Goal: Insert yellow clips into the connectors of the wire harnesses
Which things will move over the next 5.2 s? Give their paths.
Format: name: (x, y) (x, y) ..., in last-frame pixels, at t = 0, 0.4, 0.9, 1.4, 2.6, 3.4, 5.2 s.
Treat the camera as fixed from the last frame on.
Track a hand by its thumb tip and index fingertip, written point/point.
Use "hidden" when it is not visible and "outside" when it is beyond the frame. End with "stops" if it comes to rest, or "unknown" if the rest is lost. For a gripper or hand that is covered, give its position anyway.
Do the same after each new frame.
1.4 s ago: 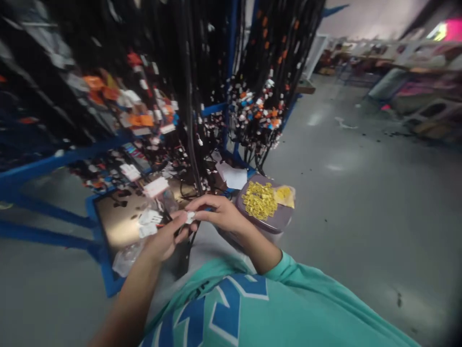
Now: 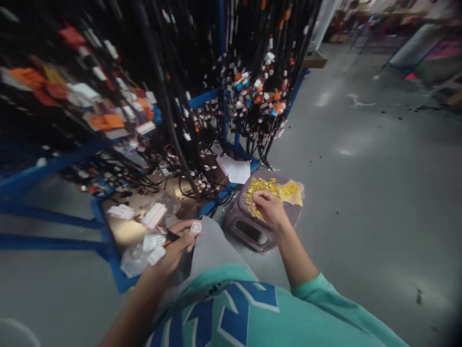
black wire harness with white connectors: (170, 234) (164, 248) (154, 270) (159, 268) (197, 244) (196, 244) hidden
small yellow clip: hidden (195, 240) (182, 267) hidden hidden hidden hidden
right hand: (253, 196)/(251, 196) (196, 242)/(196, 241) (179, 268)/(185, 269) (180, 275)/(189, 259) (198, 248)/(198, 234) (270, 188)/(266, 188) (269, 185)/(270, 186)

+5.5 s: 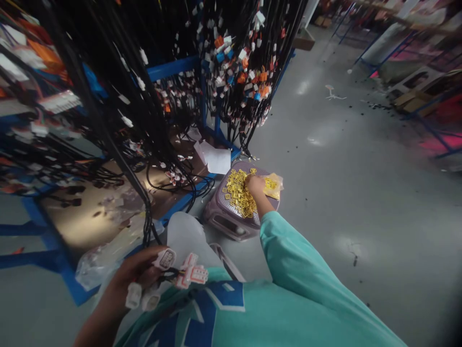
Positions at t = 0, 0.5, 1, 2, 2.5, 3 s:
black wire harness with white connectors: (166, 274) (165, 273) (174, 282) outside outside outside
yellow clip: hidden hidden (185, 249) (142, 336) (149, 334) (143, 342)
left hand: (162, 262)/(167, 253) (160, 264)/(168, 253) (169, 272)/(181, 264) (140, 333)/(156, 315) (143, 332)/(148, 328) outside/(151, 331)
right hand: (248, 180)/(249, 180) (250, 182)/(247, 179) (187, 251)/(181, 242) outside/(137, 311) outside/(134, 338) outside/(135, 329)

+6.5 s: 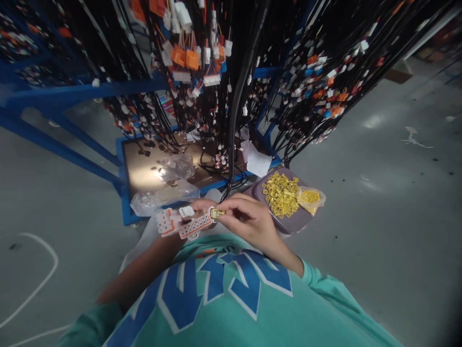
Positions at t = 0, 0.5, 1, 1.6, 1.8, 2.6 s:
black wire harness with white connectors: hidden (198, 232) (198, 234) (204, 234) (167, 202) (190, 201)
yellow clip: (217, 213) (217, 221) (214, 220) (218, 220) (189, 197) (203, 194)
right hand: (218, 216)/(214, 214) (217, 222)/(218, 213) (218, 217)/(212, 211) (217, 223)/(212, 214) (230, 188)/(227, 184) (207, 196)/(208, 194)

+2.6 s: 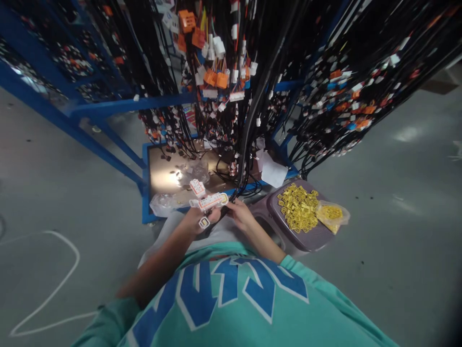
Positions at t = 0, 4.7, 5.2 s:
black wire harness with white connectors: hidden (278, 245) (280, 198)
left hand: (216, 202)/(214, 214) (262, 240)/(268, 238) (294, 220)/(279, 223)
right hand: (224, 202)/(225, 200) (291, 292)/(277, 292) unknown

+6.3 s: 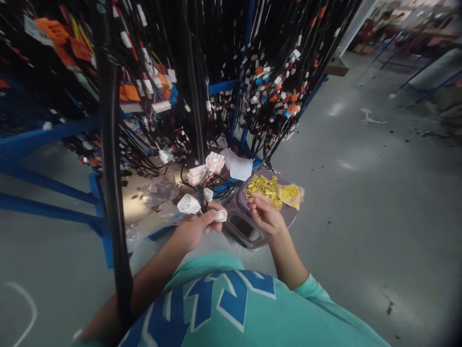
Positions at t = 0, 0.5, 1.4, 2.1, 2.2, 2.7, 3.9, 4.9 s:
black wire harness with white connectors: (204, 193) (203, 204) (194, 210) (195, 210) (196, 212) (196, 214) (221, 204) (208, 210)
small yellow clip: (250, 197) (229, 220) (225, 223) (224, 225) (223, 226) (223, 232) hidden hidden
left hand: (220, 211)/(222, 212) (218, 226)/(222, 219) (217, 225)/(219, 218) (219, 226)/(220, 219) (219, 226)/(221, 220) (219, 229)/(226, 221) (222, 219)/(221, 210) (218, 225)/(215, 220)
right hand: (254, 199)/(252, 195) (231, 222)/(228, 217) (228, 223)/(226, 227) (223, 228)/(225, 230) (222, 229)/(225, 230) (222, 237)/(225, 230) (219, 221)/(220, 213) (256, 203)/(256, 203)

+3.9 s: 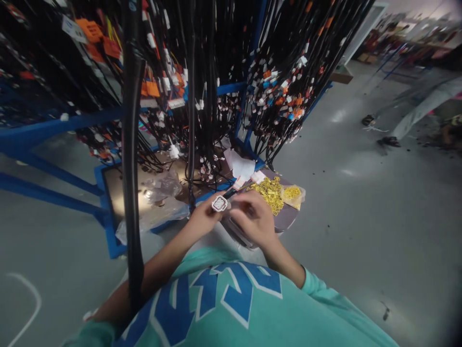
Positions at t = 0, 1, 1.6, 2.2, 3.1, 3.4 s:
black wire harness with white connectors: (227, 196) (216, 200) (222, 204) (213, 201) (209, 198) (212, 196)
left hand: (229, 209)/(227, 201) (226, 213)/(222, 211) (228, 213)/(223, 220) (217, 212)/(219, 222) (217, 207)/(223, 216) (222, 203)/(222, 213)
right hand: (228, 208)/(229, 202) (259, 199)/(259, 200) (271, 213)/(271, 210) (235, 213)/(233, 208) (279, 214)/(277, 212) (281, 196)/(278, 195)

